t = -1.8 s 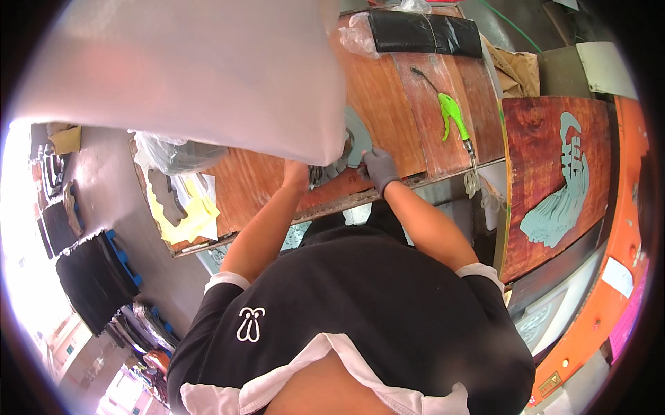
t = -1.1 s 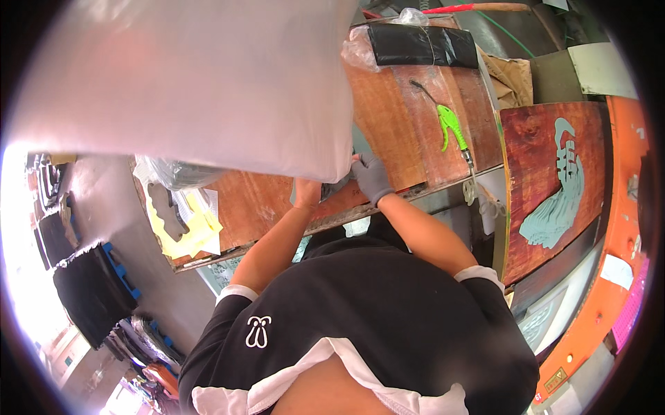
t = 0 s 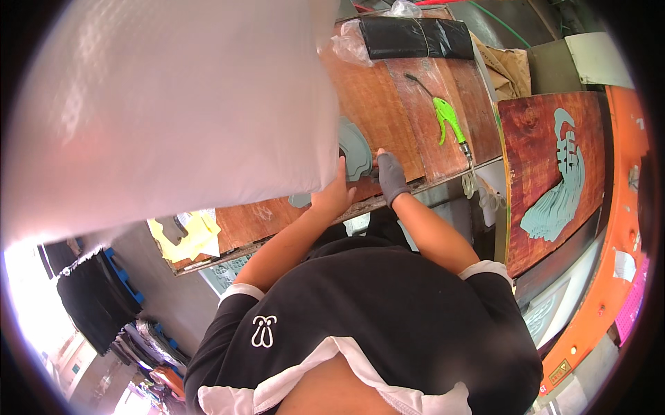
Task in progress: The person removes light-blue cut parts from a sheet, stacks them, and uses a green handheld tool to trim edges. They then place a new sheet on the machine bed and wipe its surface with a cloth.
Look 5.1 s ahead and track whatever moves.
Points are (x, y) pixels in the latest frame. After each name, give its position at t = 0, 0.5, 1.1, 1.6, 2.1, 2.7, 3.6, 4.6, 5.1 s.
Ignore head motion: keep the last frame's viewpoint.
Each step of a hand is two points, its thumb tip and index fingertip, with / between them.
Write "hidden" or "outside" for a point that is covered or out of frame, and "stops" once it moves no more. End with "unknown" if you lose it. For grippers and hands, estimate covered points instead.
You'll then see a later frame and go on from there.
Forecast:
stack of light-blue cut parts: (351, 154) (340, 161) (334, 185) (316, 164) (283, 163) (284, 145) stops
stack of light-blue cut parts: (560, 185) (560, 185) (560, 185) (560, 185) (560, 185) (560, 185) (556, 182) (538, 194) (550, 211)
left hand: (349, 190)/(338, 161) (345, 129)/(332, 113) (311, 163)/(298, 149) (320, 178)/(306, 168) (290, 176)/(281, 175) (376, 152)/(377, 140) (556, 133)/(553, 135) (548, 178)/(551, 155) (530, 218)/(550, 199)
right hand: (378, 153)/(374, 155) (341, 164)/(358, 138) (344, 157)/(362, 142) (333, 146)/(347, 134) (290, 127)/(306, 107) (496, 185)/(504, 174) (555, 203)/(564, 198) (566, 178)/(565, 170) (563, 213)/(561, 203)

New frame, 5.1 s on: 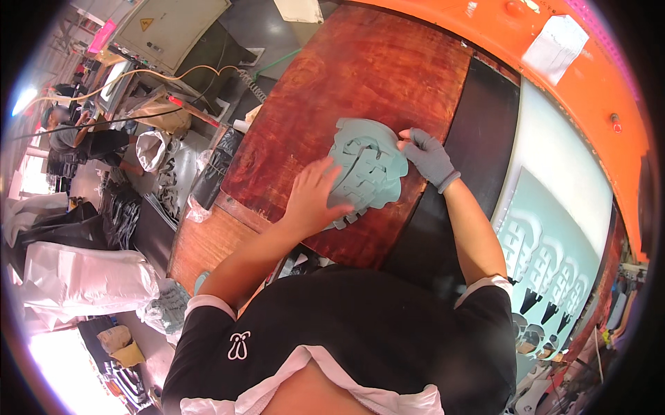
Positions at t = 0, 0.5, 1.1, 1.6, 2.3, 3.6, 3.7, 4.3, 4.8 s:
stack of light-blue cut parts: (367, 169) (358, 174) (354, 174) (357, 171) (350, 190) (346, 200) (343, 200) (316, 228) (247, 251)
left hand: (344, 204)/(337, 169) (322, 167)/(322, 160) (309, 184)/(320, 180) (321, 187)/(327, 184) (338, 207)/(317, 193) (318, 218)/(315, 189) (319, 213)/(307, 180) (306, 257)/(307, 225) (246, 272)/(267, 249)
right hand: (398, 145)/(399, 135) (400, 137)/(405, 127) (380, 139)/(389, 120) (364, 100)/(379, 101) (373, 161)/(383, 143) (371, 213)/(372, 174) (371, 211)/(368, 179) (334, 222)/(328, 199) (240, 229)/(248, 222)

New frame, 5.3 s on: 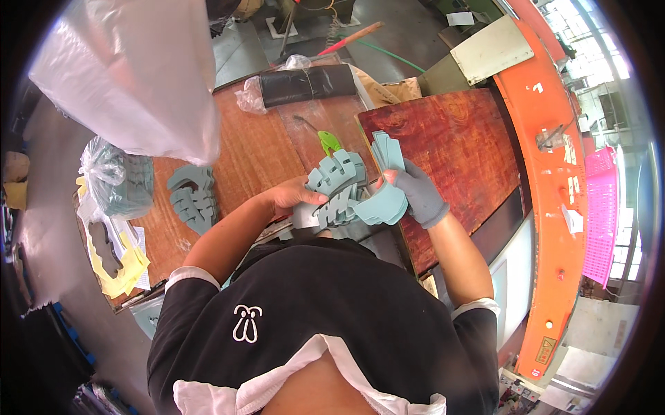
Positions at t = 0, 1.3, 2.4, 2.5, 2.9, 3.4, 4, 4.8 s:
stack of light-blue cut parts: (348, 189) (245, 178) (432, 193) (439, 195) (474, 200) (503, 208) (485, 127) (458, 163)
green air blow gun: (328, 142) (317, 145) (442, 298) (442, 300) (461, 304) (491, 311) (483, 312) (475, 309)
left hand: (327, 202)/(340, 188) (220, 165)/(237, 162) (422, 170)/(433, 186) (433, 173)/(443, 188) (477, 178)/(484, 193) (527, 175)/(539, 162) (501, 130)/(518, 144) (468, 162)/(481, 140)
right hand: (387, 172)/(381, 168) (310, 153)/(323, 142) (407, 299)/(420, 286) (412, 299)/(425, 288) (445, 299)/(449, 296) (465, 308)/(464, 302) (456, 306)/(465, 299) (453, 307)/(465, 293)

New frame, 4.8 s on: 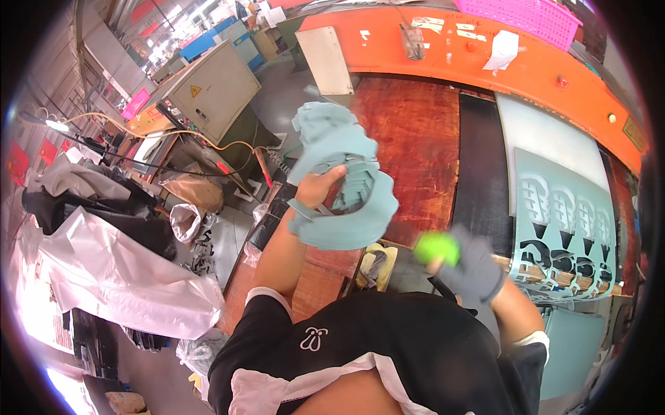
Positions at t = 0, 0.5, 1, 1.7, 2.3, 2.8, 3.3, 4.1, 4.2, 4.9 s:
stack of light-blue cut parts: (341, 176) (329, 153) (322, 145) (318, 143) (324, 197) (319, 230) (305, 257) (367, 274) (349, 280) (271, 324)
green air blow gun: (436, 249) (440, 218) (414, 243) (423, 247) (461, 225) (428, 244) (527, 256) (455, 247) (414, 244) (324, 240)
left hand: (342, 169)/(336, 145) (309, 134)/(300, 113) (305, 119)/(293, 95) (301, 117)/(314, 104) (287, 184)/(293, 166) (294, 217)/(308, 214) (280, 246)/(293, 240) (345, 268)/(353, 262) (329, 281)/(334, 273) (260, 334)/(255, 320)
right hand: (435, 263)/(446, 239) (425, 247)/(440, 232) (414, 243)/(429, 229) (420, 257)/(432, 240) (455, 236)/(457, 232) (419, 274)/(431, 256) (518, 259)/(523, 262) (448, 252)/(451, 243) (408, 252)/(412, 242) (324, 241)/(332, 228)

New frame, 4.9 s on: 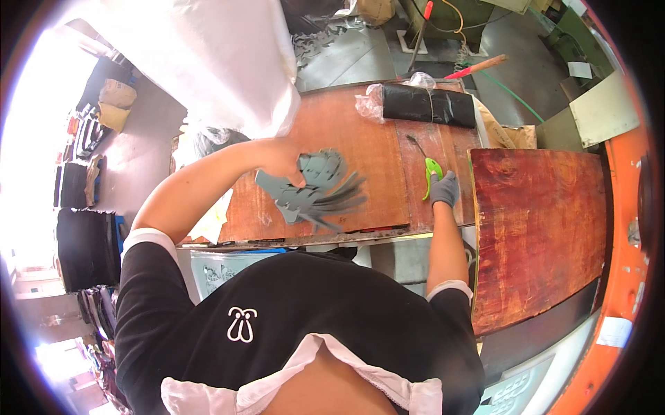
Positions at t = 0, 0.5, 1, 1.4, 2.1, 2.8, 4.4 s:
stack of light-blue cut parts: (315, 189) (372, 203) (485, 262) (482, 261) (491, 281) (520, 263) (531, 278)
left hand: (294, 187)/(306, 165) (367, 194)/(392, 168) (458, 260)/(488, 239) (472, 253)/(490, 264) (510, 277)/(521, 245) (518, 281)/(545, 280) (520, 281)/(557, 276)
right hand: (431, 172)/(448, 172) (371, 198)/(388, 162) (493, 293)/(509, 250) (497, 282)/(503, 245) (509, 305)/(515, 279) (535, 294)/(540, 285) (520, 297)/(543, 291)

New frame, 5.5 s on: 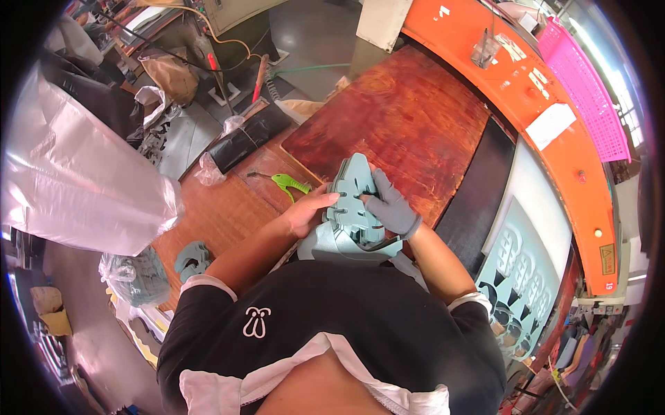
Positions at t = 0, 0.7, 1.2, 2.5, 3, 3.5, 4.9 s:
stack of light-blue cut parts: (351, 207) (357, 197) (378, 132) (357, 156) (345, 164) (359, 187) (382, 204)
left hand: (338, 194)/(351, 185) (340, 198)/(351, 162) (330, 168)/(302, 123) (323, 217)/(346, 208) (307, 192)/(317, 180) (328, 238)/(329, 201) (348, 283)/(343, 247)
right hand: (364, 198)/(365, 165) (386, 187)/(371, 162) (420, 109)/(424, 61) (397, 132)/(396, 100) (377, 188)/(376, 141) (392, 221)/(399, 151) (411, 236)/(416, 182)

